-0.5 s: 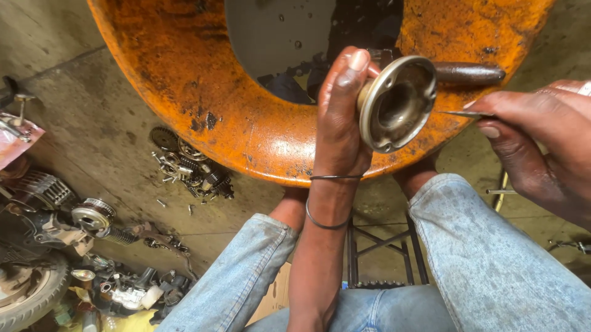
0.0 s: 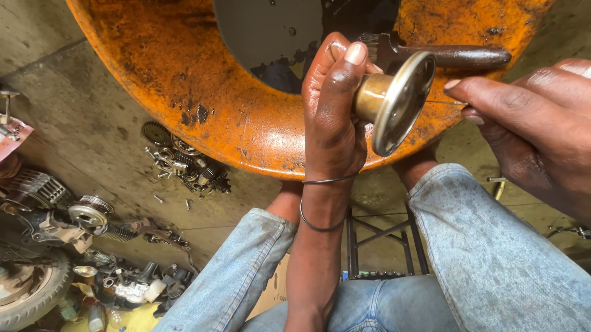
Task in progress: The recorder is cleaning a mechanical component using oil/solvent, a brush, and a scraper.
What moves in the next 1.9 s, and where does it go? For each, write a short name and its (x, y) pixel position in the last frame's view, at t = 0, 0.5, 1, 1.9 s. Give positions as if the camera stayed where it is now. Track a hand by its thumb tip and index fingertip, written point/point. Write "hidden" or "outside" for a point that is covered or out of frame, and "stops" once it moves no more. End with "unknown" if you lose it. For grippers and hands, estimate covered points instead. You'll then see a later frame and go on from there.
round flanged metal component: (397, 101) (404, 97) (375, 97) (337, 105)
thin metal scraper blade: (454, 103) (452, 96) (425, 105) (392, 117)
left hand: (351, 52)/(359, 84) (349, 50)/(365, 86) (322, 47)/(346, 81) (303, 58)/(328, 79)
right hand: (467, 116)/(457, 89) (460, 131)/(465, 71) (442, 120)/(435, 87) (422, 130)/(415, 93)

